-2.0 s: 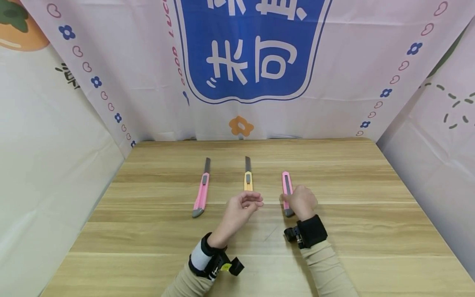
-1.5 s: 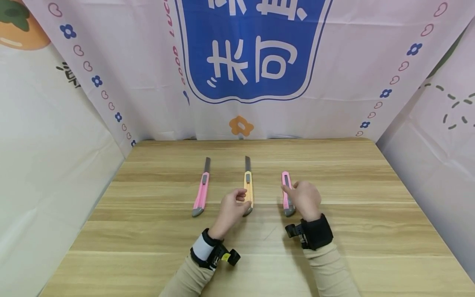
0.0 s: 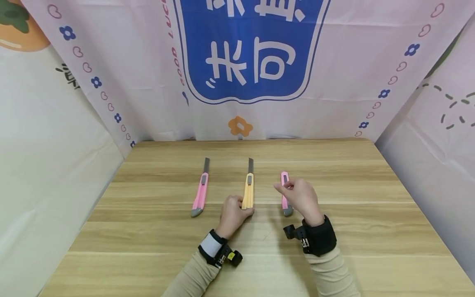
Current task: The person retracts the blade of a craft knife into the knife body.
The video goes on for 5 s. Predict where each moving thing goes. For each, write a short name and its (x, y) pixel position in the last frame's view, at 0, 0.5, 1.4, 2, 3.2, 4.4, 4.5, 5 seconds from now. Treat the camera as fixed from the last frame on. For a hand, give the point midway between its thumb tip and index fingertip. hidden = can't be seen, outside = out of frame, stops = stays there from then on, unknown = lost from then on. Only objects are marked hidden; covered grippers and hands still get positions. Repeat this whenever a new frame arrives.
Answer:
yellow craft knife: (249, 190) (250, 189) (254, 188) (260, 179) (268, 176) (277, 189) stops
left hand: (244, 206) (242, 204) (245, 203) (250, 197) (259, 204) (262, 218) stops
right hand: (273, 188) (266, 190) (249, 195) (256, 186) (264, 186) (270, 172) stops

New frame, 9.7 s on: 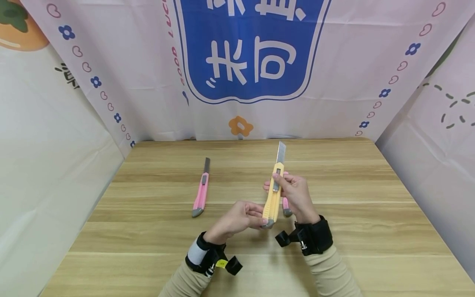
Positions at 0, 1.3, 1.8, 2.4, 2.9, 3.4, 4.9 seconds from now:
yellow craft knife: (275, 192) (273, 188) (273, 190) (273, 189) (270, 185) stops

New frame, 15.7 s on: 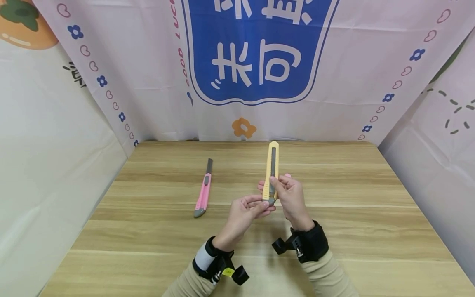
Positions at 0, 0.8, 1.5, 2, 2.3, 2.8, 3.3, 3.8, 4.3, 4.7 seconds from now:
yellow craft knife: (272, 173) (270, 173) (268, 174) (266, 177) (262, 178) (260, 181) (258, 182) (253, 182) (245, 188) (245, 194)
left hand: (262, 202) (261, 201) (254, 194) (256, 195) (255, 196) (253, 198) (254, 199) (248, 200) (241, 205) (240, 208)
right hand: (261, 177) (260, 178) (257, 180) (255, 182) (252, 183) (251, 186) (249, 187) (260, 181) (283, 171) (284, 171)

